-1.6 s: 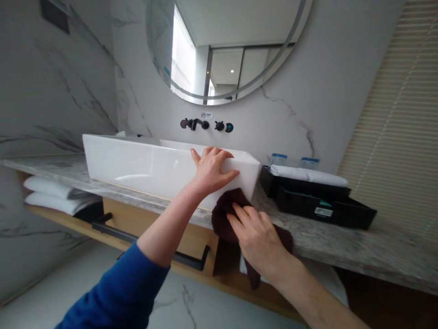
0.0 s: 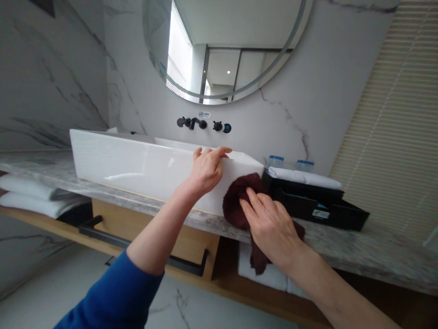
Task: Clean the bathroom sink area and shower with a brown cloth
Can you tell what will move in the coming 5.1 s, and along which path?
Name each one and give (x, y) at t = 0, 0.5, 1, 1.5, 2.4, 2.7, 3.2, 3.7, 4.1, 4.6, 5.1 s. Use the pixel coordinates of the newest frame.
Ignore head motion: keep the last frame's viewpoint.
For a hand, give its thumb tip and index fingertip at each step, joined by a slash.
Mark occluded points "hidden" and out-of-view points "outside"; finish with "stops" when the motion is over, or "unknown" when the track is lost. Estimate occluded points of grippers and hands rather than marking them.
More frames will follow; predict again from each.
brown cloth: (246, 207) (242, 186) (239, 186) (234, 215) (253, 223) (256, 227) (180, 200) (117, 178) (74, 163) (175, 228) (110, 249)
left hand: (216, 164)/(231, 153) (214, 167)/(230, 152) (214, 167)/(230, 151) (215, 166)/(230, 152) (215, 163)/(222, 147) (217, 162)/(220, 149) (137, 207)/(119, 188) (100, 231)/(107, 232) (91, 221)/(102, 226) (97, 222)/(100, 228) (87, 224)/(98, 225)
right hand: (247, 205)/(238, 194) (246, 200)/(238, 187) (243, 199)/(236, 188) (237, 213)/(228, 201) (243, 231)/(237, 233) (249, 236)/(239, 234) unknown

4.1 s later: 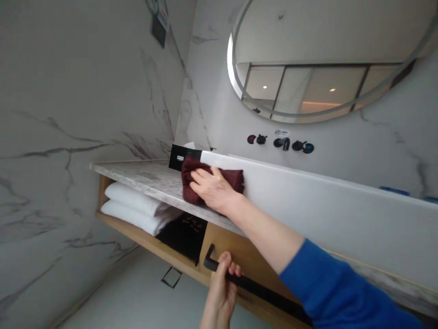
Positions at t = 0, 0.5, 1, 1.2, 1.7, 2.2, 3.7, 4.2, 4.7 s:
brown cloth: (209, 182) (385, 296) (255, 294) (208, 262) outside outside hidden hidden (213, 264)
left hand: (231, 253)/(229, 257) (232, 254)/(229, 260) (213, 252)/(223, 254) (200, 264)/(205, 252) (217, 255)/(221, 258) (217, 253)/(220, 261) unknown
right hand: (201, 189)/(195, 186) (392, 314)/(357, 274) (255, 294)/(245, 272) (204, 266)/(199, 249) outside (271, 324)/(272, 313) unknown

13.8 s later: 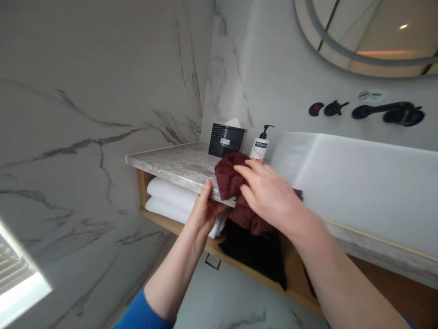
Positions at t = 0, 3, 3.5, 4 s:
brown cloth: (241, 187) hidden hidden outside

